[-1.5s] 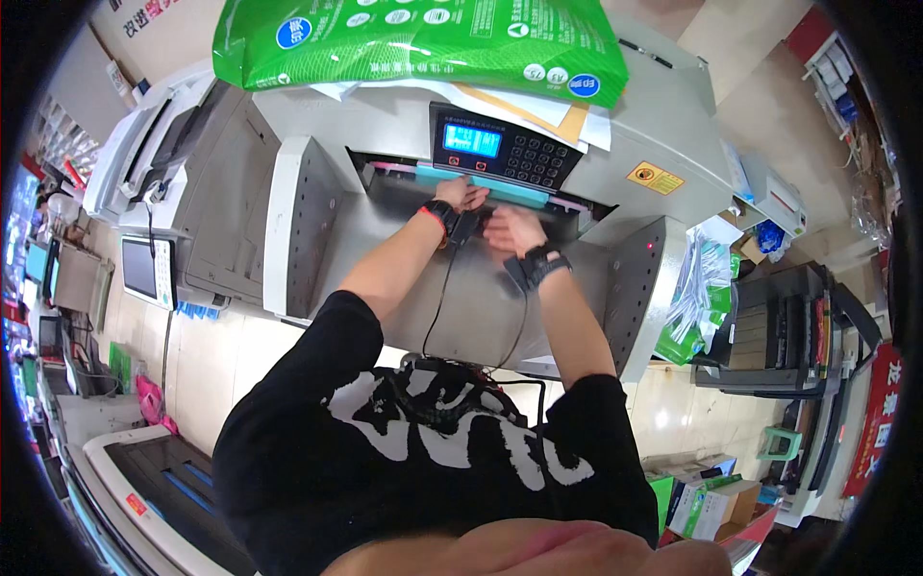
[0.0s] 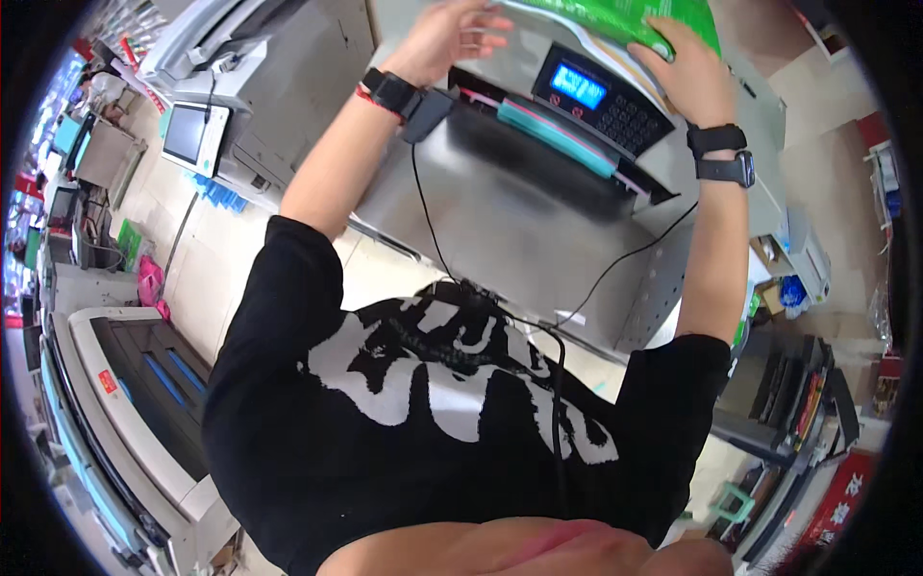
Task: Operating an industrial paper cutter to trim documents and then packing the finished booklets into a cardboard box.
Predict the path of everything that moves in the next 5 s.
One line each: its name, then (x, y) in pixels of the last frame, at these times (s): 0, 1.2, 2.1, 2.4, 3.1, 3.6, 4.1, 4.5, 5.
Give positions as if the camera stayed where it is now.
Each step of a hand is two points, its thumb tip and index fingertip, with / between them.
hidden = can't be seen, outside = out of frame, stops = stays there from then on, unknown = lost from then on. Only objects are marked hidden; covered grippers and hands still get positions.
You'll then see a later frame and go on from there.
white paper sheet: hidden hidden (645, 80) (670, 84) (798, 229) (511, 257) (530, 186) stops
left hand: outside/(499, 16) (671, 264)/(684, 224) (663, 298)/(647, 254) (668, 294)/(653, 250) (681, 290)/(679, 246) (543, 307)/(553, 268) (545, 164)/(541, 157) (542, 117)/(543, 126) (535, 135)/(543, 136)
right hand: (639, 43)/(650, 20) (716, 282)/(722, 274) (639, 104)/(638, 92) (656, 104)/(652, 98) (817, 272)/(817, 274) (571, 334)/(569, 326) (537, 227)/(548, 200) (538, 211)/(549, 185) (557, 257)/(568, 233)

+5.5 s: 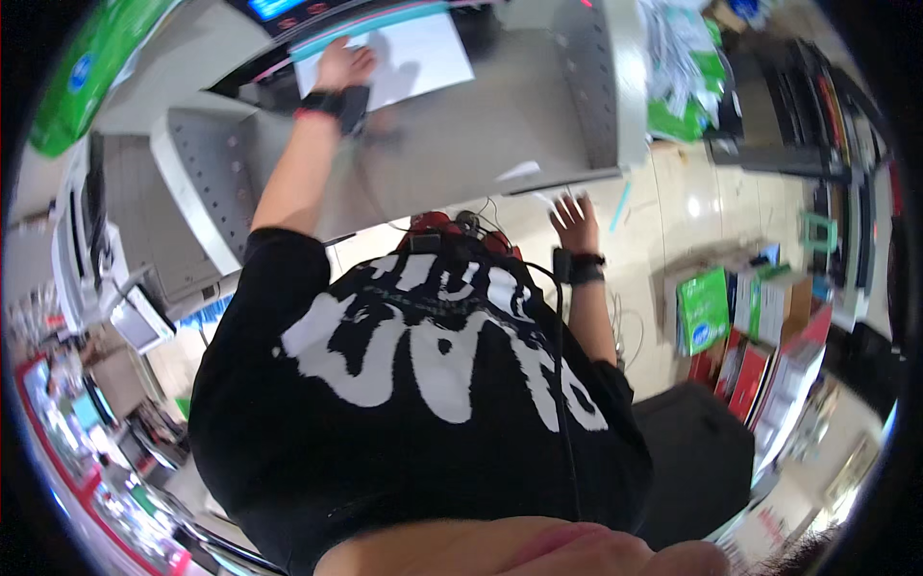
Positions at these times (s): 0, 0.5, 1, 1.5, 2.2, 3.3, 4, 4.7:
white paper sheet: (392, 62) (390, 74) (390, 74) (390, 74) (390, 74) (390, 74) (390, 74) (399, 130)
bunch of teal and white paper trimmings: hidden hidden hidden hidden hidden (390, 46) (381, 58) (533, 125)
left hand: (356, 43)/(359, 39) (292, 259)/(287, 264) (277, 258)/(258, 251) (282, 253)/(263, 254) (278, 257)/(260, 256) (290, 266)/(272, 264) (339, 280)/(331, 257) (391, 211)/(372, 164)
right hand: (587, 202)/(578, 197) (560, 185)/(564, 179) (593, 179)/(616, 162) (602, 181)/(624, 162) (600, 183)/(623, 164) (574, 213)/(581, 201) (408, 77)/(400, 26) (526, 157)/(566, 156)

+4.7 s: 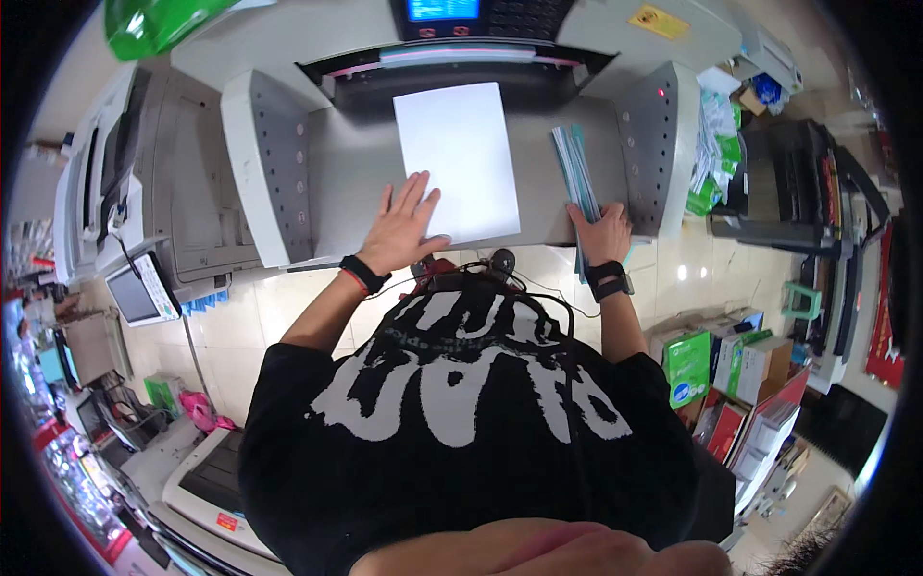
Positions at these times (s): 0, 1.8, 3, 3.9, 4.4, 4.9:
teal-covered booklet stack: (456, 56) (443, 81) (460, 88) (464, 87) (474, 75) (474, 71)
white paper sheet: (457, 163) (489, 172) (489, 172) (553, 163) (477, 163) (501, 150)
left hand: (444, 240)/(433, 191) (392, 115)/(387, 108) (399, 144)/(393, 120) (431, 126)/(416, 89) (430, 88)/(419, 64) (429, 76)/(411, 65)
right hand: (572, 209)/(604, 212) (530, 64)/(532, 54) (420, 98)/(447, 68) (539, 152)/(551, 118) (486, 175)/(468, 146) (515, 75)/(528, 58)

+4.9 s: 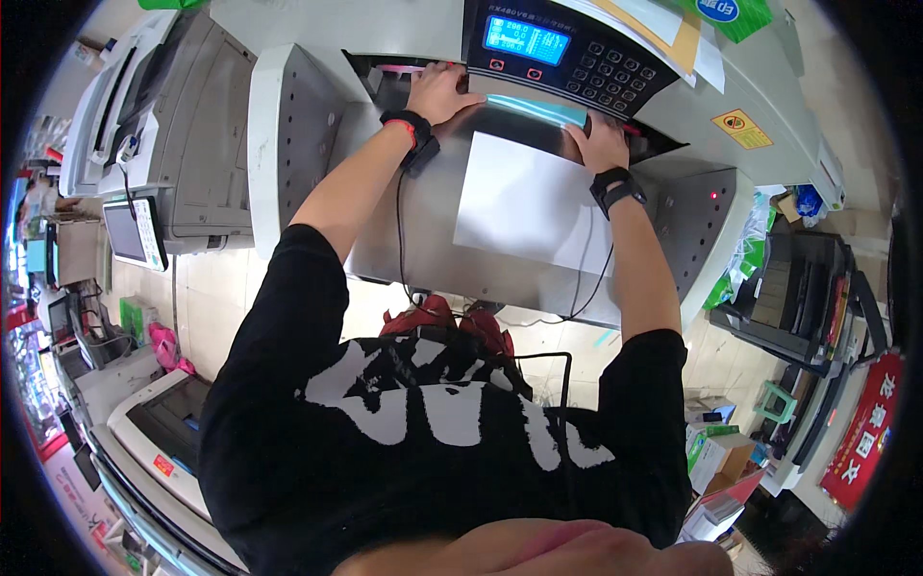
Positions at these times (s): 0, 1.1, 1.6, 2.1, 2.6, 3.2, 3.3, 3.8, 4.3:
teal-covered booklet stack: (531, 108) (532, 95) (525, 95) (529, 94) (537, 89) (540, 90) (540, 89) (540, 85) (528, 77)
white paper sheet: (534, 202) (534, 202) (534, 202) (534, 202) (540, 148) (544, 135) (539, 131) (525, 124) (526, 128)
left hand: (483, 100)/(468, 81) (488, 84)/(462, 82) (488, 84)/(466, 79) (483, 82)/(464, 79) (525, 90)/(519, 92) (509, 46)/(521, 51) (493, 46)/(507, 52) (491, 60)/(500, 65) (397, 298)/(409, 314)
right hand: (570, 125)/(589, 111) (573, 112)/(590, 117) (574, 102)/(588, 104) (575, 111)/(593, 107) (508, 199)/(526, 166) (548, 263)/(563, 235) (587, 310)/(597, 293) (602, 332)/(599, 325) (610, 306)/(602, 294)

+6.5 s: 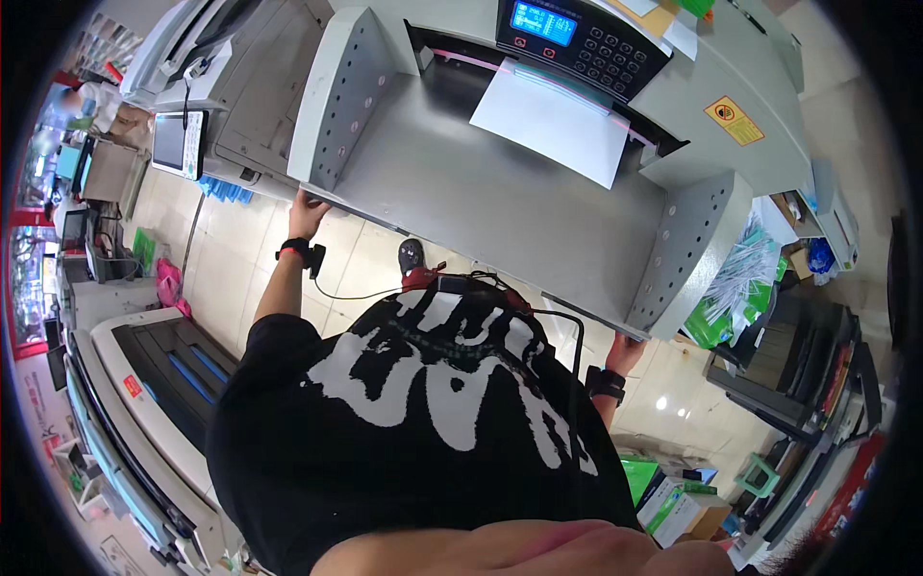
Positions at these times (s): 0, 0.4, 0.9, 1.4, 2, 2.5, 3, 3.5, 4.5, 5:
teal-covered booklet stack: (562, 81) (562, 81) (562, 81) (562, 81) (562, 81) (562, 81) hidden hidden (562, 95) (588, 144)
thin teal and white paper trimmings: hidden hidden hidden hidden hidden (555, 104) (555, 104) (537, 97) hidden hidden
left hand: (329, 202)/(317, 184) (325, 203)/(314, 193) (326, 204)/(313, 193) (327, 204)/(315, 194) (326, 202)/(317, 190) (329, 202)/(318, 191) (329, 206)/(319, 194) (337, 258)/(336, 243) (513, 85)/(514, 74) (542, 118)/(532, 137)
right hand: (619, 325)/(642, 318) (617, 330)/(644, 328) (619, 329)/(641, 323) (621, 328)/(641, 328) (621, 327)/(643, 325) (621, 327)/(647, 324) (590, 340)/(599, 344) (541, 117)/(556, 101) (618, 149)/(621, 137) (646, 158)/(643, 161)

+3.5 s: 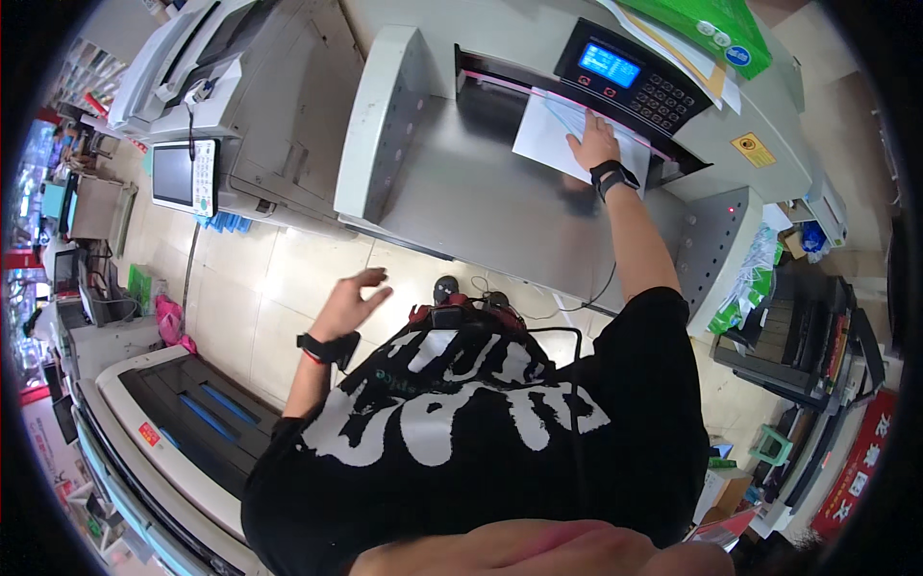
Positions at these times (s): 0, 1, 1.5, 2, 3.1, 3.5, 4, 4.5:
teal-covered booklet stack: hidden (591, 114) (613, 161) (607, 136) (519, 190) (534, 231) (511, 173) (535, 138)
gray-brown cardboard sheet: hidden hidden (613, 131) (591, 161) (635, 201) stops
wide white paper offcut strip: hidden hidden hidden hidden hidden (592, 108) (592, 118) (708, 227)
left hand: (388, 290)/(382, 274) (540, 103)/(537, 91) (576, 139)/(566, 156) (571, 154)/(554, 164) (461, 246)/(469, 211) (430, 204)/(462, 206) (452, 191)/(447, 163) (486, 133)/(481, 117)
right hand: (569, 136)/(581, 119) (644, 165)/(644, 153) (661, 168)/(657, 169) (630, 235)/(627, 206) (626, 255)/(608, 236) (585, 239)/(573, 234) (593, 131)/(604, 118) (762, 269)/(757, 254)

